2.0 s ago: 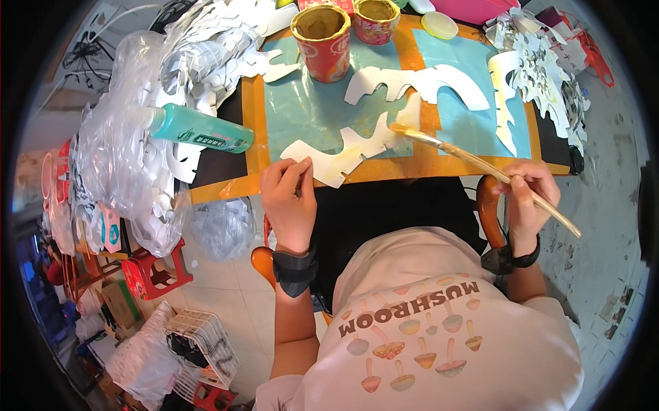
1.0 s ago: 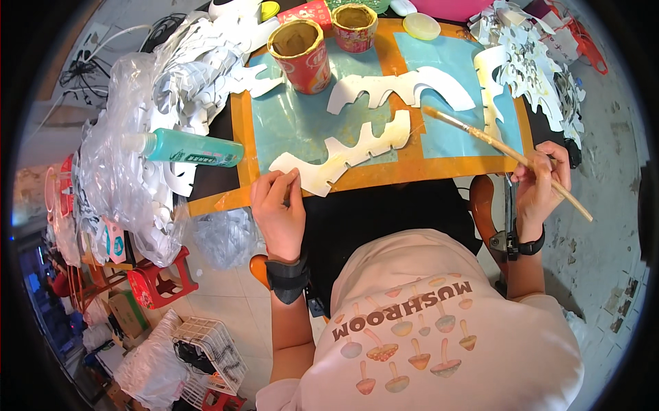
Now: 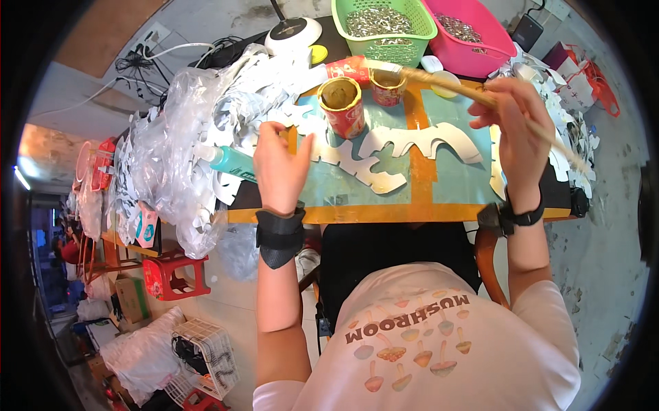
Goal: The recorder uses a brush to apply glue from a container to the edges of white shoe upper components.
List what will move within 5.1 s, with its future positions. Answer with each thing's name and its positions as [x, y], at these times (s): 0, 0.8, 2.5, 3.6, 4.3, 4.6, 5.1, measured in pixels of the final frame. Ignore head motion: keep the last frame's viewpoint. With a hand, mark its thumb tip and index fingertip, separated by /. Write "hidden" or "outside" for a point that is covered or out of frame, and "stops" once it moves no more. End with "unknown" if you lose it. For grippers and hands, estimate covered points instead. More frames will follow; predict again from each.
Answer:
long wooden glue brush: [484, 98] [427, 150] [440, 144] [419, 90] [406, 118] [436, 99] [422, 101]
white notched shoe upper piece: [347, 162] [355, 196] [378, 203] [377, 206] [376, 205] [375, 206] [363, 196]
large red glue can: [342, 107] [342, 107] [328, 158] [318, 135] stops
left hand: [313, 140]/[285, 128] [305, 191]/[295, 183] [340, 171]/[308, 143] [337, 203]/[334, 193] [336, 199]/[330, 189] [330, 186]/[327, 182] [323, 185]/[322, 177]
right hand: [496, 100]/[484, 93] [432, 181]/[428, 170] [457, 124]/[463, 146] [489, 115]/[478, 117] [445, 110]/[443, 116] [480, 116]/[475, 122] [487, 111]/[481, 119]

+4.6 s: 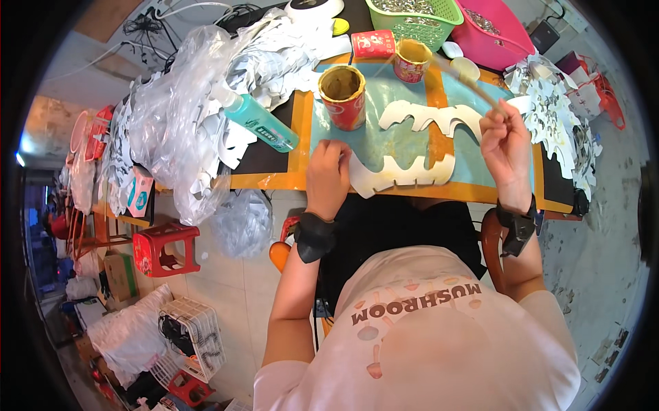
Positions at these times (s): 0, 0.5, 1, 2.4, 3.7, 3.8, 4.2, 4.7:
long wooden glue brush: [463, 79] [456, 76] [434, 165] [443, 155] [454, 153] [452, 163] [450, 168] [459, 167]
white notched shoe upper piece: [394, 177] [384, 164] stops
right hand: [504, 101]/[499, 106] [516, 95]/[510, 101] [454, 148]/[459, 162] [455, 141]/[461, 156] [475, 149]/[479, 145] [472, 158]/[476, 149] [468, 170]/[471, 163] [473, 170]/[476, 164]

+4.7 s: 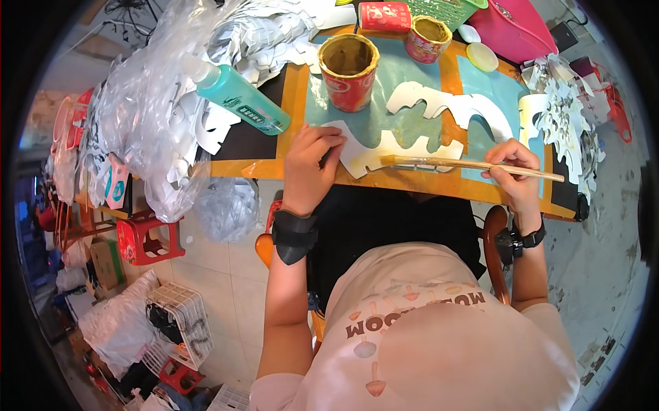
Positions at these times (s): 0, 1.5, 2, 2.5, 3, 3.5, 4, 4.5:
long wooden glue brush: [474, 164] [483, 162] [480, 169] [487, 169] [492, 170] [497, 169] [488, 161] [487, 162]
right hand: [488, 169]/[492, 163] [493, 166]/[500, 164] [493, 171]/[500, 169] [499, 172]/[506, 170] [503, 175]/[510, 173] [508, 167]/[514, 171] [507, 148]/[510, 167] [509, 151]/[513, 170]

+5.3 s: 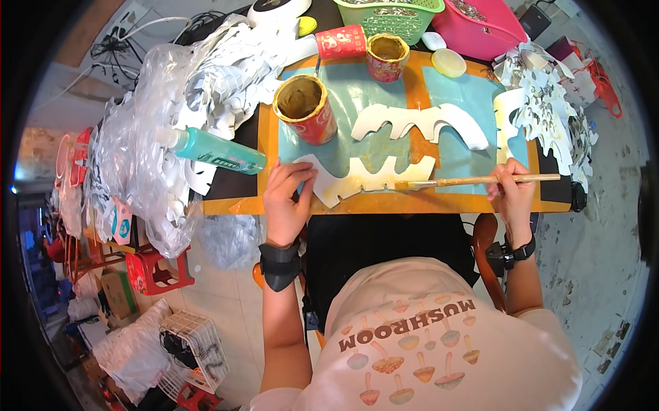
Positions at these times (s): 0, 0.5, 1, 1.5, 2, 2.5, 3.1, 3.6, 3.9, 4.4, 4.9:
long wooden glue brush: [478, 180] [489, 177] [487, 183] [533, 151] [421, 53] [405, 31] [556, 40] [476, 180] [482, 181] [489, 181] [491, 188]
left hand: [310, 179]/[314, 173] [310, 179]/[313, 174] [308, 180]/[311, 174] [309, 179]/[312, 173] [307, 180]/[302, 171] [314, 178]/[307, 165] [310, 178]/[304, 168] stops
right hand: [496, 165]/[503, 184] [510, 164]/[515, 182] [506, 169]/[513, 186] [557, 157]/[552, 164] [400, 48]/[416, 57] [404, 11]/[421, 28] [576, 105]/[570, 92] [495, 181]/[499, 179] [497, 183]/[502, 181] [503, 179]/[508, 181] [506, 186]/[510, 186]

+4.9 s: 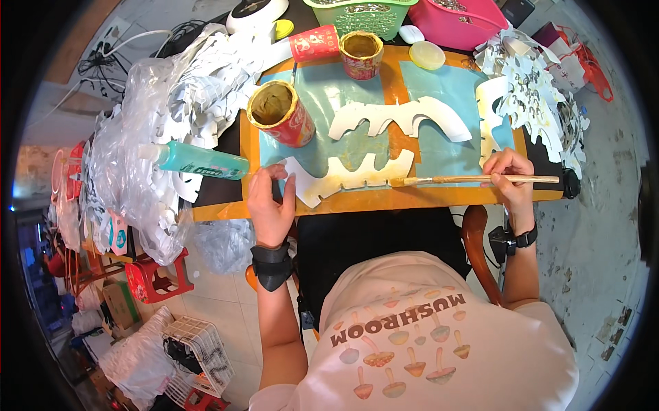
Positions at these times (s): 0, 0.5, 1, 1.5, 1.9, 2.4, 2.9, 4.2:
long wooden glue brush: [475, 179] [484, 176] [484, 169] [447, 164] [440, 168] [453, 170] [470, 170] [499, 167]
right hand: [491, 176]/[495, 176] [499, 173]/[503, 175] [504, 165]/[507, 167] [479, 150]/[474, 149] [463, 151]/[460, 163] [477, 151]/[475, 166] [492, 153]/[489, 168] [532, 157]/[523, 164]

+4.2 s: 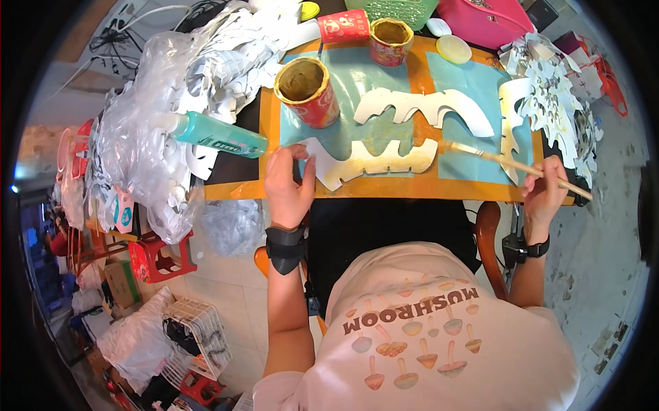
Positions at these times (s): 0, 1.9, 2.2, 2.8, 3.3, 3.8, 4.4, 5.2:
long wooden glue brush: [518, 166] [432, 179] [422, 185] [420, 186] [449, 159] [463, 129] [455, 123] [547, 93]
white notched shoe upper piece: [364, 163] [366, 162] [365, 162] [365, 163] [365, 164] [364, 162] [367, 162] [492, 154]
white arched shoe upper piece: [424, 103] [424, 103] [424, 103] [424, 103] [424, 103] [424, 103] [424, 103] [444, 105]
right hand: [551, 160]/[541, 166] [442, 169]/[437, 164] [440, 180]/[435, 176] [441, 187]/[436, 184] [507, 177]/[489, 163] [449, 160]/[457, 142] [440, 153]/[449, 132] [535, 131]/[543, 108]

